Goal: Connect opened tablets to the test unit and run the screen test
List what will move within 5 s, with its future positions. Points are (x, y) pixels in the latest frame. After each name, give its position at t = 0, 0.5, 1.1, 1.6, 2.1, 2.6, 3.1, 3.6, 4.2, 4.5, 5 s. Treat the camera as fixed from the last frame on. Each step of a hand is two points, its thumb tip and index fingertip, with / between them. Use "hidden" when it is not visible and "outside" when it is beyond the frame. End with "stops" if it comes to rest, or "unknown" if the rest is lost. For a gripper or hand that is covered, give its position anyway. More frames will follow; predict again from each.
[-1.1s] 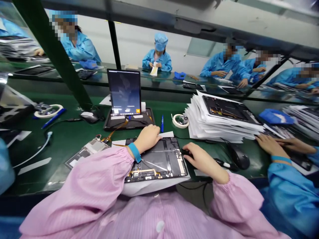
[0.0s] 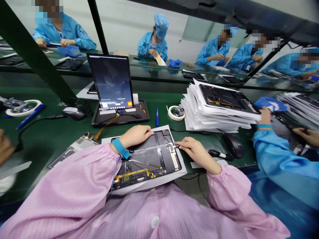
black USB test cable: (178, 145) (180, 153) (186, 154) (179, 150) (176, 151) (176, 149) (176, 149) (176, 149) (177, 150) (176, 151) (179, 133)
left hand: (154, 133)/(150, 136) (157, 134)/(151, 137) (158, 140)/(150, 138) (158, 141)/(149, 138) (157, 140)/(150, 137) (122, 108)/(109, 100) (123, 109)/(114, 100) (118, 104)/(114, 94) (123, 99)/(122, 86) (134, 106)/(134, 96) (160, 129)/(158, 132)
right hand: (180, 146)/(174, 145) (181, 155)/(174, 150) (187, 150)/(181, 147) (180, 152)/(175, 145) (178, 152)/(172, 147) (177, 152)/(174, 145) (178, 151)/(175, 145) (177, 151)/(174, 144) (178, 151)/(174, 145) (178, 151)/(174, 146) (180, 136)/(175, 129)

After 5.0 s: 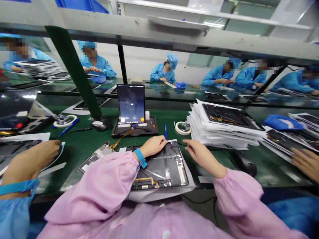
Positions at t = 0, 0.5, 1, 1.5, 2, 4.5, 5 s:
opened black tablet on white sheet: (160, 166) (158, 168) (157, 169) (157, 168) (156, 168) (160, 168) (157, 171)
black USB test cable: (184, 144) (207, 155) stops
black wired mouse: (244, 164) (244, 164) (244, 164) (244, 164) (244, 164) (243, 160) (239, 159)
right hand: (186, 149)/(180, 142) (185, 157)/(182, 157) (186, 164)/(180, 161) (186, 164)/(183, 162) (180, 164)/(179, 151) (232, 153)/(240, 146) (178, 160)/(184, 169)

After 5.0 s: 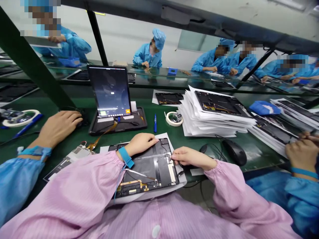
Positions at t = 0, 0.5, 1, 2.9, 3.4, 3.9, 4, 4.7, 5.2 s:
opened black tablet on white sheet: (147, 171) (147, 170) (148, 169) (148, 168) (149, 165) (145, 168) (145, 168) (145, 168) (140, 168)
blue pen: (155, 123) (155, 123) (155, 123) (155, 123) (155, 123) (155, 123) (156, 122) (183, 136) (185, 143)
left hand: (159, 140)/(153, 145) (158, 139)/(153, 145) (158, 139)/(153, 145) (159, 139)/(154, 142) (159, 137)/(154, 141) (147, 124)/(148, 124) (123, 110)/(126, 108) (108, 110)/(103, 108) (140, 152)/(133, 151)
right hand: (170, 157)/(176, 164) (178, 151)/(175, 150) (173, 157)/(171, 146) (192, 154)/(188, 146) (176, 153)/(171, 156) (161, 123)/(159, 121) (154, 118)/(154, 114) (172, 130)/(168, 136) (169, 146)/(171, 147)

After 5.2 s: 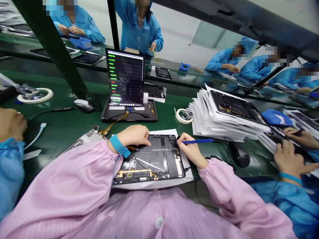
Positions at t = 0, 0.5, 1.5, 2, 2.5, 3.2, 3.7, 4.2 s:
opened black tablet on white sheet: (151, 159) (150, 159) (148, 159) (149, 160) (149, 158) (150, 156) (173, 114) (166, 90)
blue pen: (196, 141) (193, 143) (163, 115) stops
orange flex ribbon cable: (132, 148) (132, 148) (130, 150) (133, 148) (135, 143) (134, 145) (117, 105) (109, 127)
left hand: (150, 145)/(143, 142) (151, 145)/(143, 143) (138, 150)/(133, 151) (134, 148)/(137, 150) (138, 141)/(136, 144) (137, 144)/(137, 146) (125, 104)/(127, 105) (136, 119)/(139, 121)
right hand: (179, 142)/(181, 144) (176, 142)/(179, 144) (187, 112)/(187, 112) (154, 133)/(154, 130) (151, 131)/(156, 134) (153, 130)/(157, 131) (180, 101)/(177, 105) (177, 69)/(179, 68)

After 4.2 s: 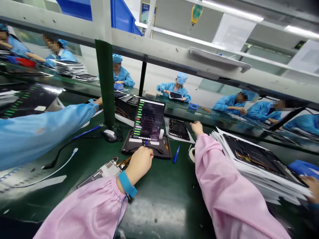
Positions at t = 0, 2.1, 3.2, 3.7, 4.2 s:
opened black tablet on white sheet: (179, 129) (175, 135) hidden hidden hidden
opened black tablet on white sheet: (259, 158) hidden (171, 200) stops
orange flex ribbon cable: (128, 161) hidden (153, 186) (155, 188) (157, 186)
left hand: (151, 155)/(153, 158) (158, 163)/(157, 158) (154, 184)/(155, 187) (154, 186)/(156, 189) (157, 188)/(157, 189)

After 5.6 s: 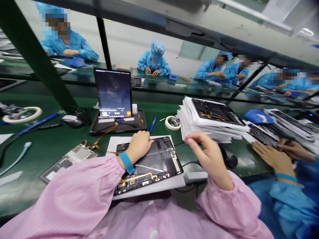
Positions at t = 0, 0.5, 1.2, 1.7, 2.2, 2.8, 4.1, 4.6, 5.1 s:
black USB test cable: (183, 141) (189, 147) (181, 155) (178, 155) (186, 156) (181, 156) (178, 154) stops
left hand: (153, 141)/(149, 140) (157, 140)/(148, 143) (158, 145)/(149, 146) (158, 144)/(149, 145) (159, 144)/(150, 146) (158, 144)/(149, 147) (122, 116)/(109, 108) (120, 114)/(114, 101) (125, 111)/(121, 98)
right hand: (190, 141)/(187, 139) (190, 153)/(186, 151) (184, 155)/(178, 154) (182, 158)/(175, 156) (184, 156)/(182, 149) (184, 157)/(178, 155) (179, 157)/(177, 154) stops

